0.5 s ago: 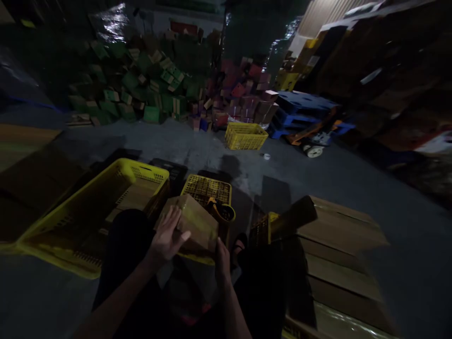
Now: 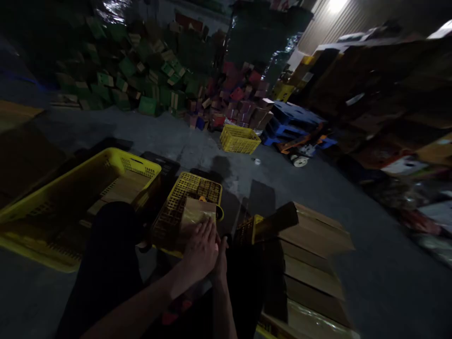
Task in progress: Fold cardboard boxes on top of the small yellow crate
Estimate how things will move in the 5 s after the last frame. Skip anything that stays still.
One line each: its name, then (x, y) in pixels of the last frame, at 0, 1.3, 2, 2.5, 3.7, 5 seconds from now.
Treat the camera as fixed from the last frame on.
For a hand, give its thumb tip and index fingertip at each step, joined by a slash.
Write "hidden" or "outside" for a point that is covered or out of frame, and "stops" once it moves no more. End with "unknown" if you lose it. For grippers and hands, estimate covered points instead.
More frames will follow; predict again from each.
left hand: (214, 241)/(218, 222) (178, 235)/(188, 215) (177, 229)/(191, 216) (187, 219)/(195, 204) (194, 228)/(200, 212) (193, 234)/(200, 216)
right hand: (224, 236)/(210, 223) (203, 233)/(206, 218) (196, 224)/(194, 211) (194, 224)/(194, 209) (210, 219)/(207, 207) (217, 235)/(212, 222)

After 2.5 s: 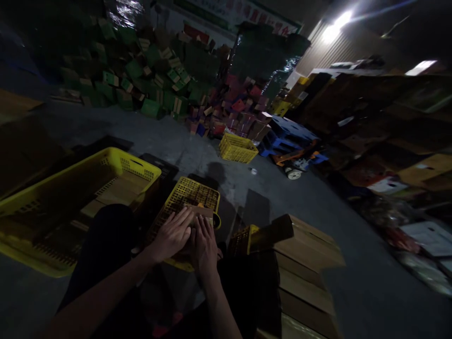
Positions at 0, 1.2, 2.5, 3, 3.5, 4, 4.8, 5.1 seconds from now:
left hand: (188, 227)/(196, 212) (194, 236)/(202, 220) (193, 242)/(201, 225) (196, 242)/(201, 225) (197, 242)/(202, 225) (204, 246)/(213, 232) (184, 232)/(191, 216) (186, 230)/(191, 214)
right hand: (195, 232)/(195, 216) (210, 228)/(208, 215) (217, 245)/(212, 231) (218, 247)/(212, 235) (214, 247)/(211, 232) (217, 248)/(210, 236) (215, 244)/(210, 233) (212, 232)/(209, 220)

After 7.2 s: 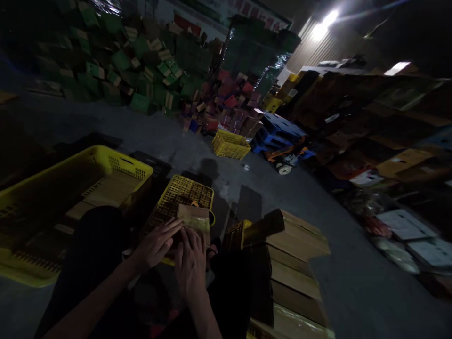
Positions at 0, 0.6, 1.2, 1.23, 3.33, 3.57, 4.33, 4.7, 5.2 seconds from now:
small brown cardboard box: (192, 230) (193, 230) (192, 229) (192, 229) (200, 242) (199, 249) (180, 242) stops
left hand: (171, 239)/(184, 223) (188, 242)/(197, 228) (200, 238)/(206, 222) (201, 238)/(206, 222) unknown
right hand: (183, 245)/(179, 228) (201, 243)/(201, 228) (206, 220)/(203, 212) (206, 220)/(203, 212) (224, 238)/(210, 239) (230, 246)/(217, 246) (210, 236)/(202, 237) (200, 241)/(208, 233) unknown

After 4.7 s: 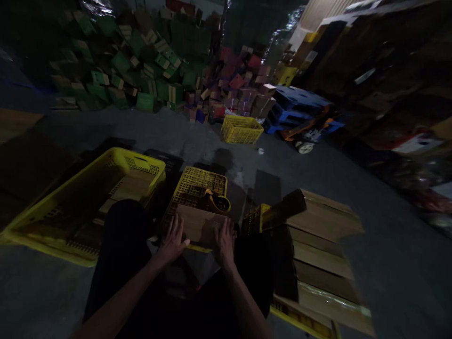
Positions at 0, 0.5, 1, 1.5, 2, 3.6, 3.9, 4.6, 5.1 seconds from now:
left hand: (185, 237)/(182, 218) (211, 241)/(213, 229) (202, 247)/(206, 234) (193, 229)/(187, 215) (220, 243)/(219, 228) unknown

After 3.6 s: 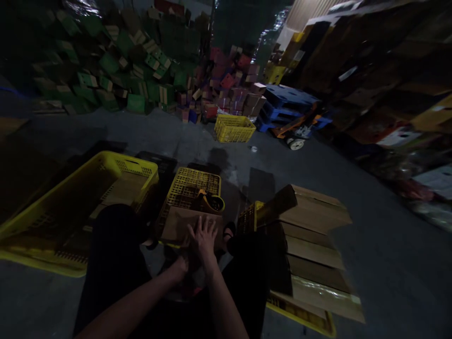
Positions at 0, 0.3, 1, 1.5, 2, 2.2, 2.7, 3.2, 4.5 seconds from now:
right hand: (190, 228)/(200, 216) (170, 241)/(182, 221) (202, 229)/(209, 217) (193, 239)/(204, 225) (160, 242)/(169, 223) (156, 243)/(165, 221) (192, 235)/(193, 223) (203, 231)/(216, 221) (208, 234)/(212, 221)

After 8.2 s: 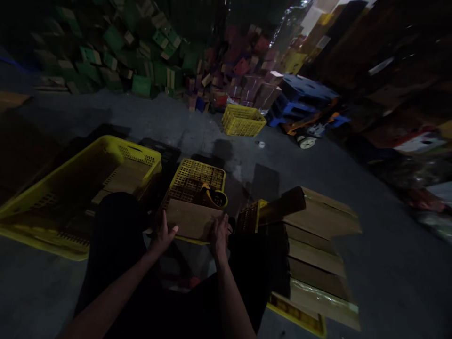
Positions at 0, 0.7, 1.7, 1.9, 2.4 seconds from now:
left hand: (176, 224)/(164, 209) (185, 233)/(188, 217) (177, 218)/(181, 207) (181, 219)/(181, 206) (202, 238)/(205, 221)
right hand: (217, 219)/(224, 214) (186, 234)/(191, 219) (185, 224)/(191, 209) (210, 221)/(215, 210) (209, 224)/(216, 213)

